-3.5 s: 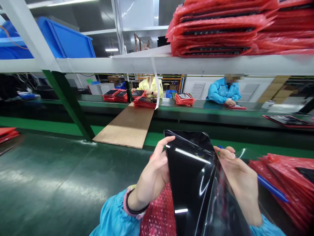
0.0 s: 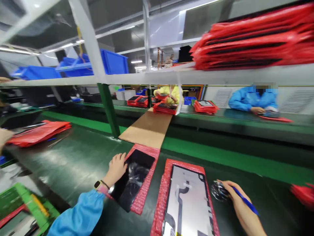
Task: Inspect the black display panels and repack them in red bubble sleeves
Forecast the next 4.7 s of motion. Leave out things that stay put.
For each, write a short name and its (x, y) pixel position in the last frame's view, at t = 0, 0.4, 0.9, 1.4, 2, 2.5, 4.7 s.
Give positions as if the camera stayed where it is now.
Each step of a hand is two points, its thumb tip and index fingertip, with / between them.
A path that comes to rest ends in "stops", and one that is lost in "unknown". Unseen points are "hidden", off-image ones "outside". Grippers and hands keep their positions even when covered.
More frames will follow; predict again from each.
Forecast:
black display panel: (132, 179) (149, 169) stops
black display panel: (189, 203) (189, 203) (201, 212) (203, 211) (206, 182) (236, 162) (235, 144)
blue pen: hidden (255, 217) outside (233, 232) outside (286, 216) (283, 209)
red bubble sleeve: (137, 180) (152, 158) stops
left hand: (130, 161)/(129, 155) (172, 190)/(171, 185) (173, 186)/(171, 182) (177, 184)/(174, 183) (184, 167)/(181, 156) (186, 148)/(180, 135) (170, 138)/(170, 137)

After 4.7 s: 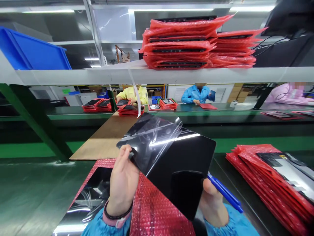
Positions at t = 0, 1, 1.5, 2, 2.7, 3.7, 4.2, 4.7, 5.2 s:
black display panel: (169, 161) (146, 154) (140, 165) (147, 178) (153, 180) (172, 190) (185, 185) (182, 185) (177, 187)
blue pen: (223, 191) (200, 202) (216, 210) (219, 205) (194, 198) (236, 200) (219, 172) (217, 172) (219, 165)
left hand: (128, 147)/(128, 146) (106, 146)/(106, 143) unknown
right hand: (206, 177)/(185, 162) (173, 190)/(168, 160) (182, 188)/(174, 190) (180, 179)/(174, 186) (164, 205)/(195, 162) (207, 181)/(220, 188) (198, 159)/(209, 157) (195, 156)/(203, 152) (195, 156)/(201, 152)

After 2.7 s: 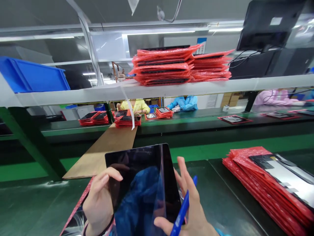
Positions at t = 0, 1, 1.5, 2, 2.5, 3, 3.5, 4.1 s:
black display panel: (145, 193) (163, 202) (178, 196) (175, 196) (169, 199) (168, 206) (168, 207) (171, 206)
blue pen: (184, 208) (221, 206) (208, 179) (206, 180) (209, 173) (214, 174) (214, 174) (208, 171)
left hand: (107, 175)/(117, 180) (136, 192)/(131, 179) unknown
right hand: (157, 219)/(182, 172) (196, 190)/(206, 196) (188, 168)/(199, 165) (185, 165)/(193, 160) (187, 165)/(192, 160) (191, 166)/(197, 159) (191, 164)/(197, 158) (184, 163)/(188, 154)

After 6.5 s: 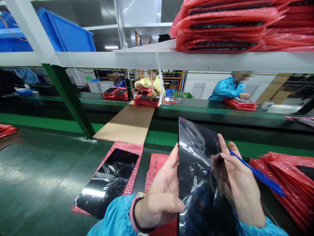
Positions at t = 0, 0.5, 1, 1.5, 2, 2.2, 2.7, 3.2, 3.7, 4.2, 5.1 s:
black display panel: (205, 184) (195, 180) (92, 141) (92, 143) (90, 142) (87, 143) (94, 142) (123, 152) (99, 153) (110, 154) (140, 158)
blue pen: (255, 172) (258, 166) (178, 112) (175, 109) (176, 107) (180, 106) (183, 117) (163, 168) (146, 177) (143, 179) (163, 191)
small white sticker: hidden hidden hidden hidden hidden hidden hidden (118, 162) (110, 180) (110, 183) (124, 181)
left hand: (192, 216)/(189, 137) (166, 176)/(171, 134) (70, 141)/(62, 131) (68, 141)/(61, 118) (68, 142)/(63, 118) (67, 142)/(58, 118) (75, 141)/(67, 116) (101, 161)/(90, 121) (62, 183)/(79, 127) (73, 182)/(93, 130) (108, 178)/(119, 131)
right hand: (218, 152)/(228, 143) (221, 138)/(221, 132) (164, 104)/(163, 106) (161, 102)/(160, 103) (162, 99)/(162, 100) (164, 97)/(164, 99) (167, 104)/(164, 105) (115, 155)/(119, 164) (107, 174)/(109, 186) (107, 177)/(110, 188) (131, 187)/(133, 158)

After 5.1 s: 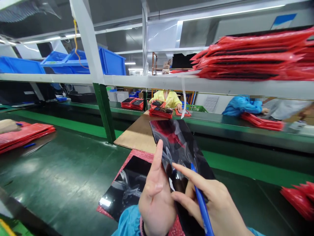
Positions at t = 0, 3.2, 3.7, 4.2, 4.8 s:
black display panel: (183, 167) (275, 30) (265, 33) (259, 36) (259, 36)
black display panel: hidden (215, 189) (215, 189) (215, 189) (189, 224)
blue pen: (201, 200) hidden hidden outside outside
red bubble sleeve: (176, 228) (284, 32) (265, 38) (258, 41) (258, 41)
left hand: (158, 180)/(162, 143) (296, 55)/(305, 16) (268, 79)/(302, 42) (208, 185)/(206, 165) (170, 201)/(169, 199)

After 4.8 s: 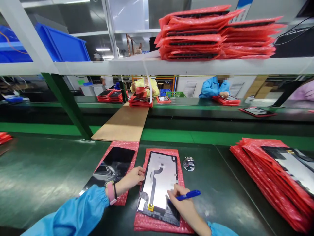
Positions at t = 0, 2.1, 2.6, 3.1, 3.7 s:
black display panel: (160, 187) (159, 134) (177, 137) (185, 137) (153, 125)
blue pen: (187, 195) hidden (215, 148) (235, 158) (204, 161)
left hand: (148, 175)/(147, 174) (151, 136)/(149, 138) (165, 152)/(179, 141) (146, 129)/(146, 132) (120, 130)/(123, 128)

